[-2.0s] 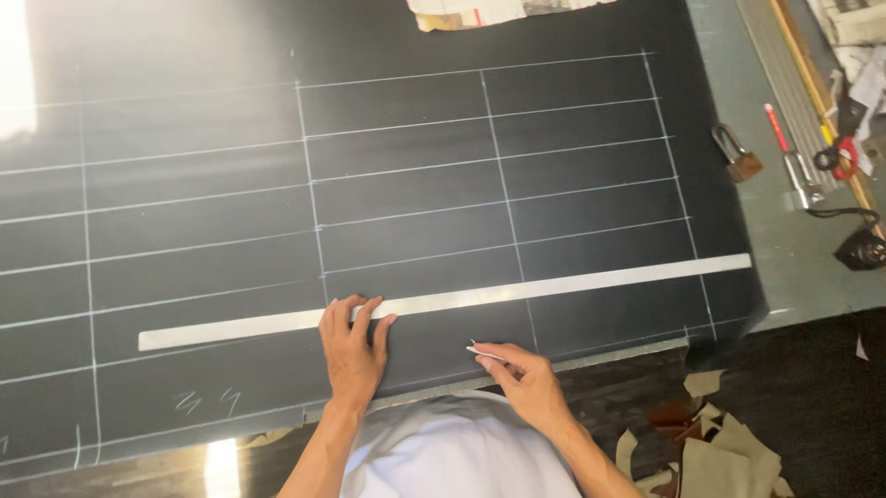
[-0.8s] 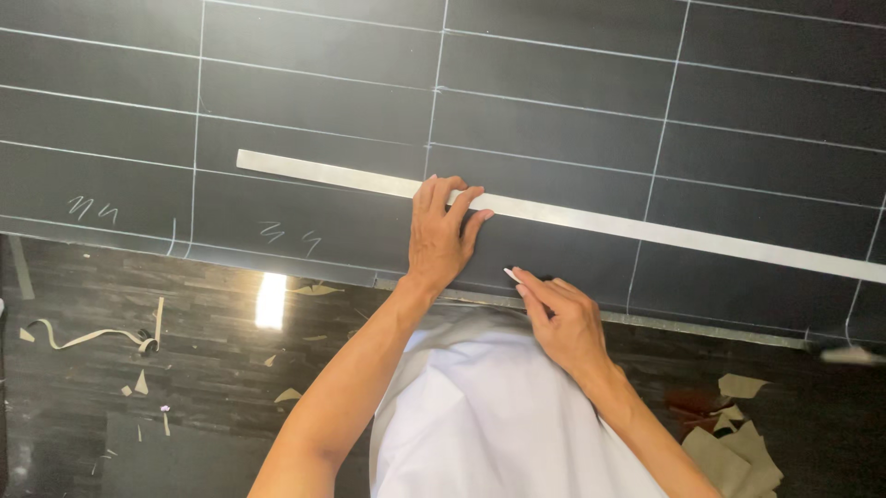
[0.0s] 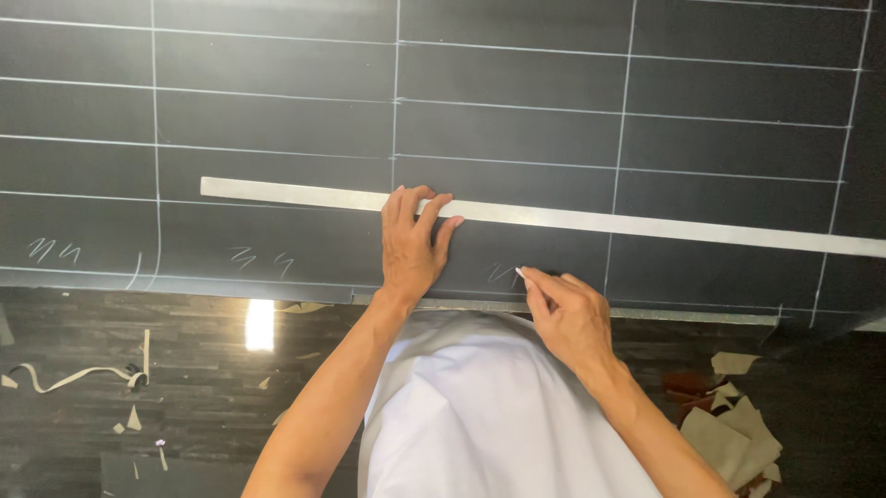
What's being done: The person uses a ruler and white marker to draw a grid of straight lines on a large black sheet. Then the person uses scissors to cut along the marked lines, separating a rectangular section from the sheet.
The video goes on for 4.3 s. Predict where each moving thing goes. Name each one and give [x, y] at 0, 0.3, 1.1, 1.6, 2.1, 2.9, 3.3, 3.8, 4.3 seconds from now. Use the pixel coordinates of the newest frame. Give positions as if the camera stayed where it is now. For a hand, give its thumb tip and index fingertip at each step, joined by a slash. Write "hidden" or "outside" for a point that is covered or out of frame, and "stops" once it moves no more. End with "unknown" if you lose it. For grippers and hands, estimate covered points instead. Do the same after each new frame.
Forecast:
long white ruler: [554, 217] [549, 215] [565, 211] [573, 209] [634, 226] outside outside outside outside
white marker: [522, 274] [540, 275] [706, 291] [748, 282] [880, 245] outside outside outside outside
left hand: [461, 217]/[450, 196] [461, 215]/[449, 193] [463, 204]/[456, 182] [467, 200]/[470, 179] [468, 209]/[459, 198] [805, 51]/[829, 11] outside outside outside
right hand: [531, 289]/[524, 272] [553, 284]/[547, 267] [712, 297]/[710, 278] [726, 293]/[722, 278] [812, 273]/[830, 246] [870, 287]/[874, 284] outside outside outside

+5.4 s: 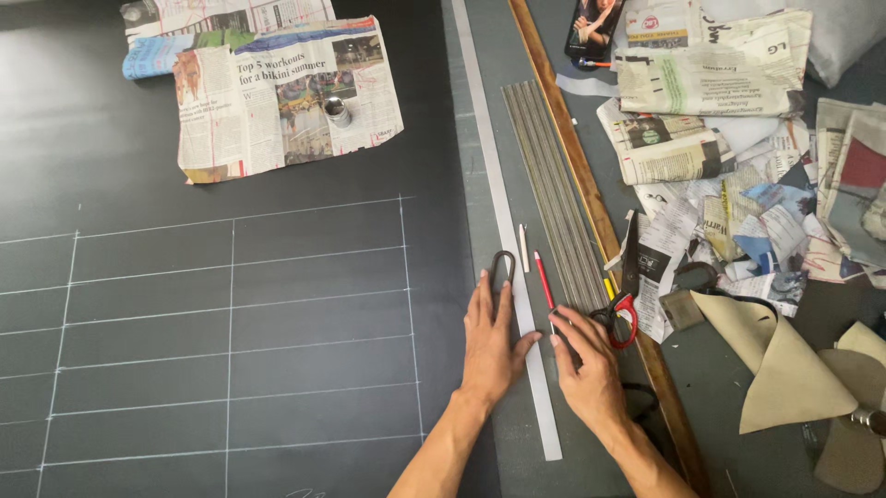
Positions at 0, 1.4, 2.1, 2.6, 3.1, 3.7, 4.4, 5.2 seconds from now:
red and black scissors: [623, 288] [625, 274] [606, 304] [483, 353] stops
rusty brown padlock: [503, 281] [481, 293] stops
left hand: [537, 336]/[503, 283] [257, 409]/[231, 393] [258, 402]/[234, 388] stops
right hand: [556, 338]/[554, 314] [604, 317]/[635, 267] [557, 361]/[574, 320] [479, 409]/[471, 383] stops

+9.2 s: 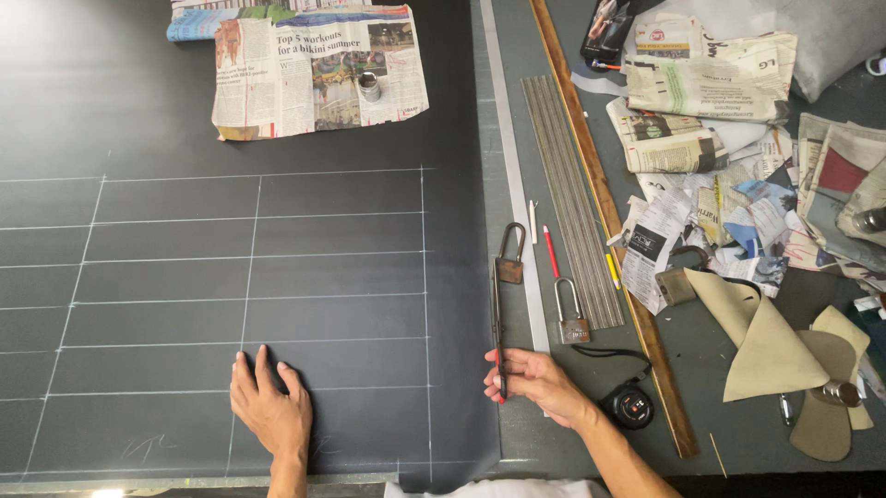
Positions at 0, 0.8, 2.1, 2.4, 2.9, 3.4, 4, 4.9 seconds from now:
red and black scissors: [498, 331] [498, 332] outside outside outside outside outside outside
right hand: [498, 379]/[485, 361] [498, 381]/[484, 362] outside outside outside outside outside outside

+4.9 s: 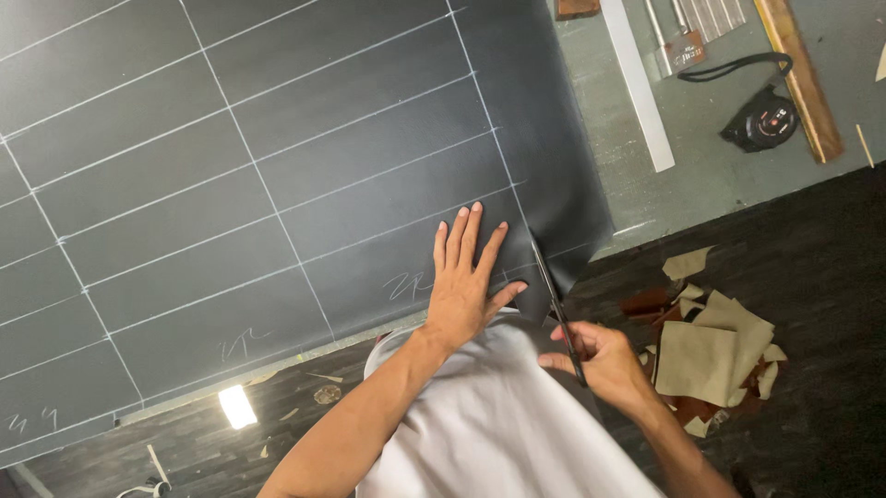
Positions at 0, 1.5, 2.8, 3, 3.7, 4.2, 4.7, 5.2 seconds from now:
red and black scissors: [556, 304] [538, 254] [531, 226] [533, 227] [530, 216] [528, 208] [523, 194] [523, 192]
left hand: [524, 286]/[502, 224] [522, 285]/[502, 222] [515, 283]/[534, 238] [519, 282]/[535, 240] [526, 287]/[532, 251] stops
right hand: [543, 361]/[553, 343] [521, 304]/[533, 293] [518, 275]/[530, 270] [520, 277]/[532, 272] [514, 261]/[526, 256] [510, 249]/[521, 244] [506, 241]/[514, 235] [508, 240]/[516, 235]

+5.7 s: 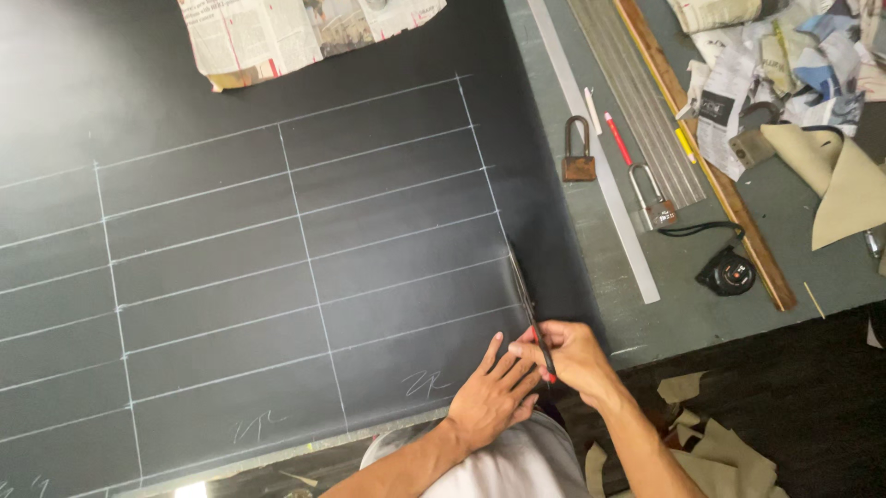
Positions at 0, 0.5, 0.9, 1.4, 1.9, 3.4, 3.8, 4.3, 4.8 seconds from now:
red and black scissors: [530, 308] [524, 297] [516, 277] [507, 248] [500, 222] [482, 167] [476, 149] [471, 133] [470, 130]
right hand: [514, 346]/[522, 345] [507, 335]/[518, 335] [500, 311]/[510, 312] [490, 282]/[500, 284] [483, 252]/[493, 256] [463, 190]/[477, 197] [458, 175]/[472, 182] [454, 162]/[470, 169] [453, 158]/[468, 164]

